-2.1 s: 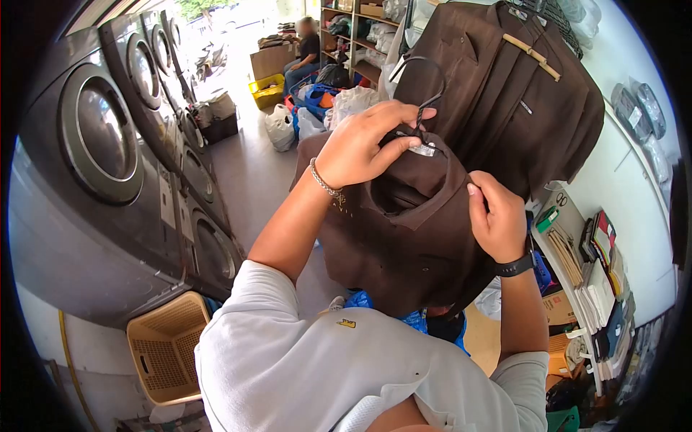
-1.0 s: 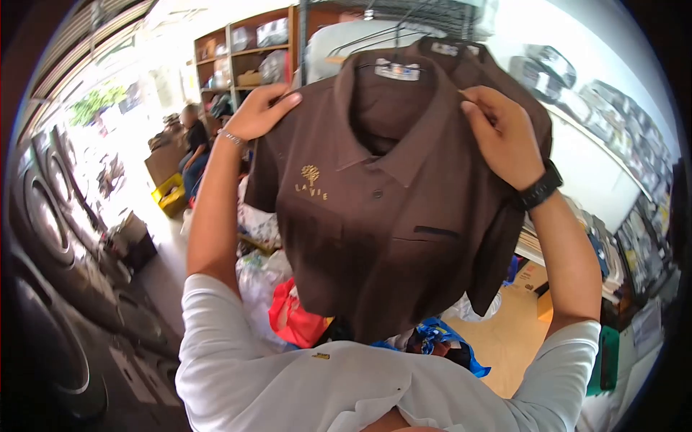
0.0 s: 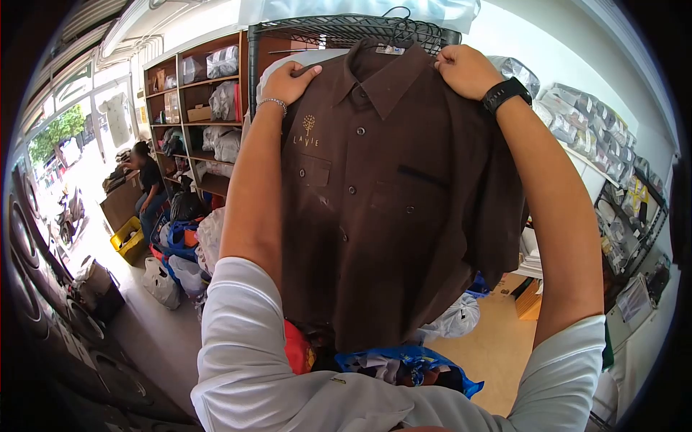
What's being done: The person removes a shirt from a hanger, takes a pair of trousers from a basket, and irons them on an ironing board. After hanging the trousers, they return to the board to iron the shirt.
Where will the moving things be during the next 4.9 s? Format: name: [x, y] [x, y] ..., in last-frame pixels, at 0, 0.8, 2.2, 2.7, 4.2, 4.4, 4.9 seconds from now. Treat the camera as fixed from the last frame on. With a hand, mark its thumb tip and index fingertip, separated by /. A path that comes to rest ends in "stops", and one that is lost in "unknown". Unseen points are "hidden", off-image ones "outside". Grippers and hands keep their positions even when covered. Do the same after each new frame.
brown short-sleeved shirt on a hanger: [373, 189] [348, 198] [357, 203] [360, 204] [338, 247] stops
left hand: [318, 67]/[299, 72] [293, 81]/[282, 90] [270, 91]/[268, 92] [266, 91]/[264, 96] outside outside outside
right hand: [436, 60]/[445, 67] [409, 76]/[413, 72] [491, 139]/[493, 145] [498, 138]/[505, 154] [510, 426]/[510, 425] outside outside

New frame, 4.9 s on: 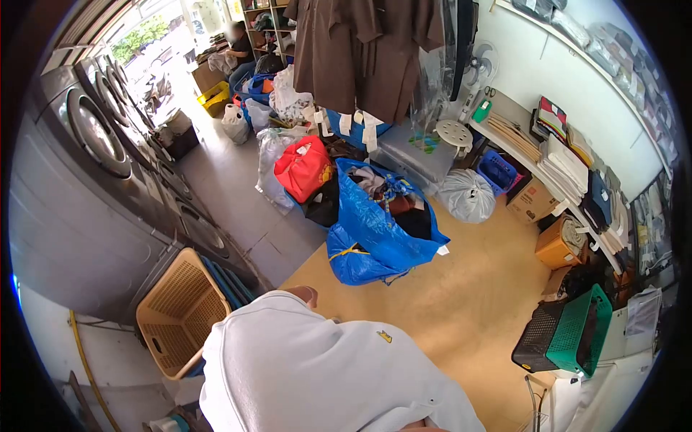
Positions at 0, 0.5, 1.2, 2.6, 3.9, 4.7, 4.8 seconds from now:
dark brown trousers: hidden hidden [590, 330] [580, 332] [624, 372] hidden hidden
left hand: [314, 304]/[308, 302] [451, 346]/[445, 344] [499, 301]/[496, 297] [573, 328]/[570, 321] unknown
right hand: [435, 356]/[435, 356] [483, 386]/[483, 386] [499, 413]/[495, 413] [589, 398]/[596, 392] [613, 400]/[614, 396] unknown

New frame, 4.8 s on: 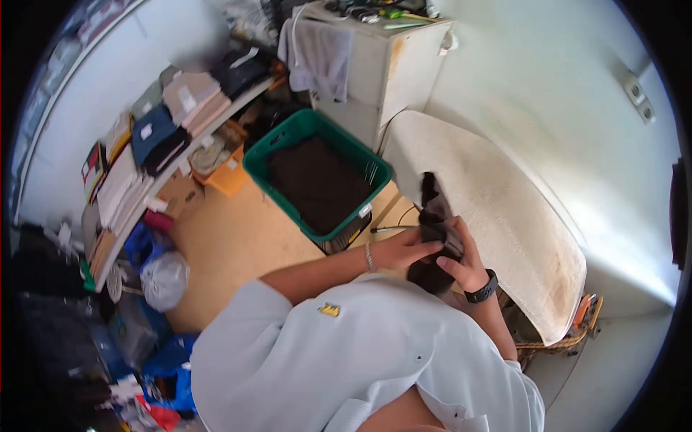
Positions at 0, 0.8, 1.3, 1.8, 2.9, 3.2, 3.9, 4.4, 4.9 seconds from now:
dark brown trousers: [437, 238] [487, 248] [531, 261] [515, 240] [546, 233] [549, 236] [550, 240] stops
left hand: [440, 248]/[448, 239] [456, 235]/[471, 236] [466, 163]/[475, 159] [509, 192]/[517, 191] [541, 227]/[540, 223] [544, 230]/[543, 225] [545, 234]/[545, 229] stops
right hand: [440, 257]/[446, 224] [501, 256]/[502, 243] [574, 291]/[577, 291] [543, 238]/[545, 233] [546, 232]/[548, 232] [546, 236]/[548, 236] [548, 241]/[549, 237] stops

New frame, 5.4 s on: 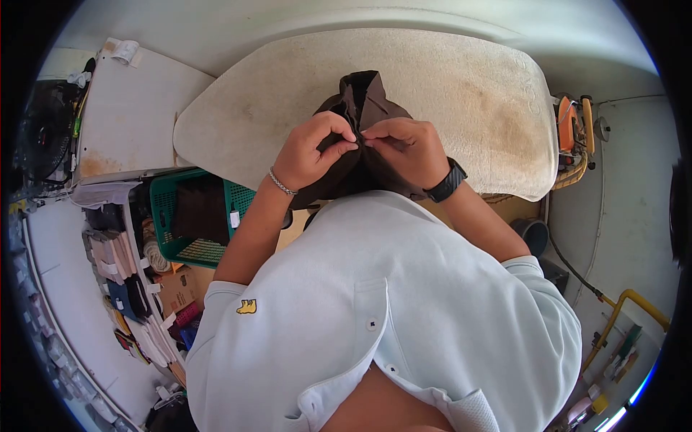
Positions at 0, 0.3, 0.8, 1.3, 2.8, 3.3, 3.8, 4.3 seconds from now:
dark brown trousers: [362, 160] [352, 156] [339, 187] [330, 295] [421, 377] [534, 348] [603, 292] hidden
left hand: [354, 142]/[347, 134] [350, 139]/[342, 131] [336, 186]/[329, 170] [269, 245]/[264, 237] unknown
right hand: [373, 140]/[370, 132] [359, 152]/[366, 133] [358, 191]/[359, 179] [461, 325]/[471, 326] outside [579, 412]/[582, 414] unknown

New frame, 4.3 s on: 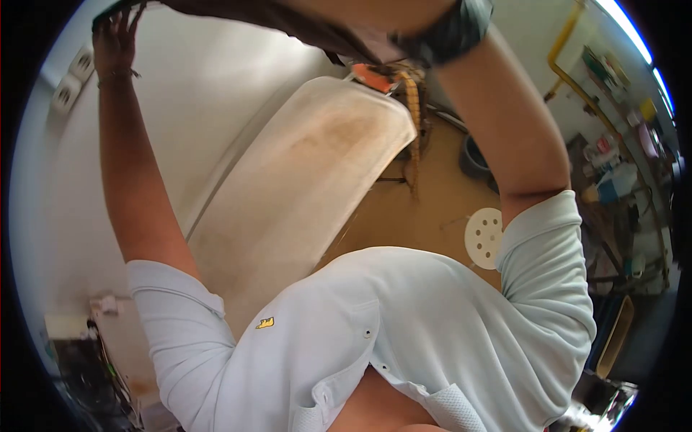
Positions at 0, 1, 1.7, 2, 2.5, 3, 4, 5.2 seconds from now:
dark brown trousers: [292, 24] [288, 225] [292, 232] [295, 232] [303, 204] [320, 206] [309, 214] [326, 203]
left hand: [107, 13]/[115, 2] [189, 271]/[184, 269] [202, 299]/[189, 289] [231, 308]/[211, 298] [266, 139]/[267, 134] [341, 93]/[338, 93] [324, 107]/[336, 100] [333, 99]/[327, 89]
right hand: outside [235, 328]/[229, 323] [225, 325]/[223, 325] [280, 200]/[278, 197] [380, 110]/[383, 107] [375, 109]/[378, 105] [352, 137]/[347, 125] [360, 93]/[355, 88]

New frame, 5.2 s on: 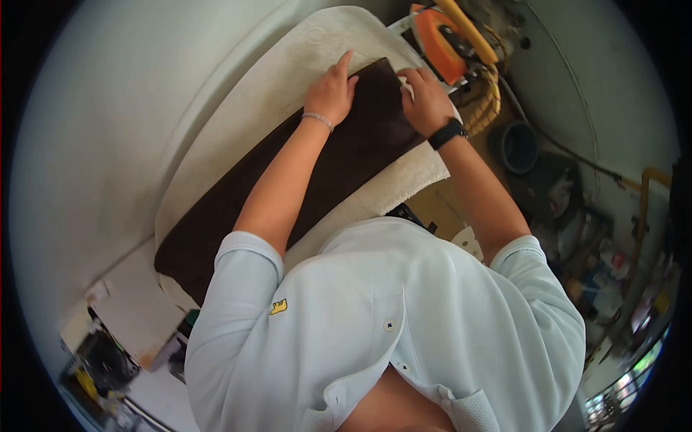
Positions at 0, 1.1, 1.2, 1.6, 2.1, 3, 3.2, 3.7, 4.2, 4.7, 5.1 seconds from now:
dark brown trousers: [314, 178] [269, 192] [269, 192] [269, 192] [242, 184] [277, 178] stops
orange steam iron: [446, 43] [446, 43] [446, 43] [446, 43] [446, 43] [446, 43] [446, 43] [446, 43] [441, 40] [480, 78] [233, 254]
left hand: [355, 74]/[350, 51] [297, 199]/[264, 171] [313, 209]/[282, 181] [230, 291]/[228, 290] [207, 310]/[212, 311] [173, 247]/[159, 240] [182, 257]/[164, 251] [223, 257]/[201, 246] [243, 256]/[221, 244] [268, 315]/[261, 311] [260, 299]/[256, 295]
right hand: [405, 85]/[401, 73] [358, 131]/[348, 91] [337, 169]/[320, 124] [338, 174]/[326, 120] [229, 259]/[207, 241] [235, 270]/[206, 238] [232, 265]/[208, 237] [360, 151]/[376, 111] [435, 33]/[455, 10] [494, 65]/[495, 71] [213, 275]/[217, 252]

